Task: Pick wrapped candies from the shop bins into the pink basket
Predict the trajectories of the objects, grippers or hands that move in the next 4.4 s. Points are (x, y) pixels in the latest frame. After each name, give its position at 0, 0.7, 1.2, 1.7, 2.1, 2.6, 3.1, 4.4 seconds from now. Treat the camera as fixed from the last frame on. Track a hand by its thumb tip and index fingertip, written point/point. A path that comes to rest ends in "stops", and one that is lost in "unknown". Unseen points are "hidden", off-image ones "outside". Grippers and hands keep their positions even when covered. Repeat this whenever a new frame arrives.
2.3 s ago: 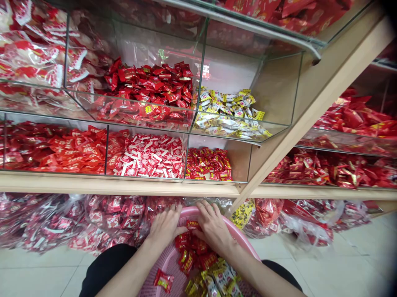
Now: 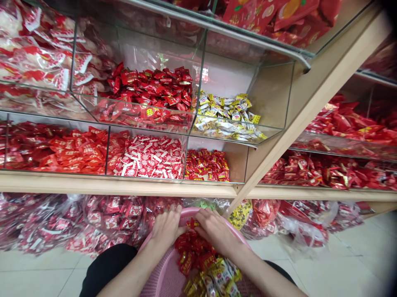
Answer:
pink plastic basket: (194, 262) (197, 259) (199, 249) (197, 236) (195, 234) (195, 230) (196, 231) (201, 242)
right hand: (198, 226)/(196, 223) (196, 225)/(197, 221) (205, 164)/(208, 166) (197, 160)/(202, 165) (194, 165)/(199, 170) (193, 166)/(198, 170) (192, 170)/(199, 171) (186, 171)/(193, 170)

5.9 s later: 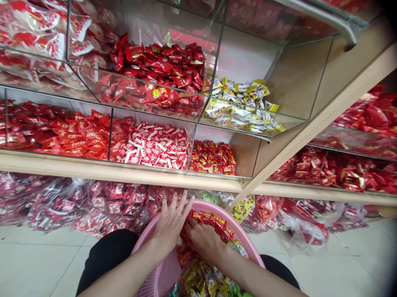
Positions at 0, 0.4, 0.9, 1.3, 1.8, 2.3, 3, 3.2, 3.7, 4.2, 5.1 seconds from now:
pink plastic basket: (198, 257) (198, 258) (198, 259) (199, 259) (199, 258) (195, 252) (199, 242) (199, 242) (199, 237) (199, 233) (197, 231)
left hand: (178, 237)/(193, 199) (180, 241)/(194, 199) (178, 236)/(193, 200) (181, 238)/(193, 200) (182, 240)/(194, 200) (181, 239)/(193, 200) (184, 226)/(191, 198) stops
right hand: (192, 236)/(188, 232) (191, 246)/(191, 235) (192, 247)/(190, 240) (192, 246)/(189, 240) (195, 236)/(190, 231) (193, 229)/(193, 223) (189, 159)/(190, 159) (189, 160)/(191, 160) (190, 161)/(193, 158) (201, 172)/(199, 167) (202, 163)/(205, 161)

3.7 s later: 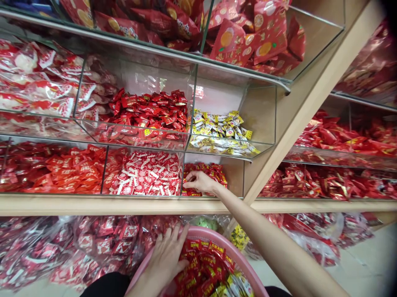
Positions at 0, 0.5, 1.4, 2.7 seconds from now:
pink plastic basket: (198, 272) (198, 267) (196, 265) (202, 292)
right hand: (184, 186)/(187, 182) (196, 196)/(193, 191) (196, 186)/(198, 184) (196, 193)/(199, 188)

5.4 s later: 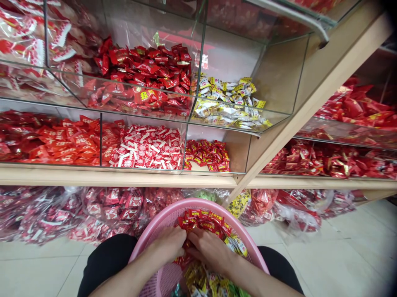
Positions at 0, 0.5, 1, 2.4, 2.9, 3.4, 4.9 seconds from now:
handful of red-and-yellow candies: (187, 243) (192, 243) (209, 235) (205, 235) (205, 237) (200, 239) (193, 229)
right hand: (191, 252)/(190, 244) (200, 237)/(198, 241) (224, 225)/(225, 231) (211, 230)/(214, 240) (214, 228)/(217, 241) (209, 235)/(207, 242) (201, 232)/(199, 226)

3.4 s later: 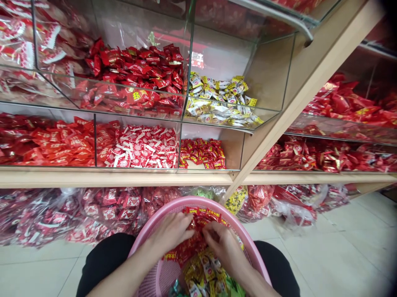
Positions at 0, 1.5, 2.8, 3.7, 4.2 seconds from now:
pink plastic basket: (198, 257) (192, 257) (198, 245) (198, 229) (200, 227)
handful of red-and-yellow candies: (197, 235) (190, 226) hidden hidden hidden
left hand: (193, 230)/(191, 225) (184, 201)/(184, 205) (175, 195)/(173, 197) (178, 206)/(170, 202) (177, 208)/(169, 201)
right hand: (205, 232)/(203, 239) (198, 229)/(196, 223) (204, 185)/(207, 188) (189, 165)/(183, 162) (188, 167)/(187, 163)

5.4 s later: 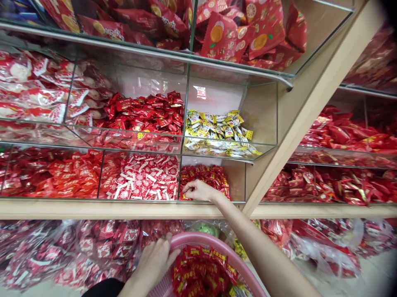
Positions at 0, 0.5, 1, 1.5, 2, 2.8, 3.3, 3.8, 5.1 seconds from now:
pink plastic basket: (200, 276) (200, 277) (200, 278) (199, 277) (200, 277) (202, 295) outside outside outside
handful of red-and-yellow candies: hidden hidden hidden (189, 192) (191, 189) (190, 189) (191, 186) (215, 247) (211, 285)
left hand: (176, 249)/(171, 237) (176, 248)/(171, 237) (175, 249)/(171, 237) (174, 249)/(170, 236) (174, 250)/(171, 238) (176, 249)/(171, 238) (176, 249)/(171, 238) (177, 250)/(173, 238) outside
right hand: (186, 197)/(183, 196) (182, 201)/(188, 197) (187, 196)/(187, 198) (183, 201)/(185, 196) (185, 196)/(185, 191) (185, 199)/(186, 194) (184, 192)/(186, 187) (213, 255)/(211, 240) outside/(203, 276)

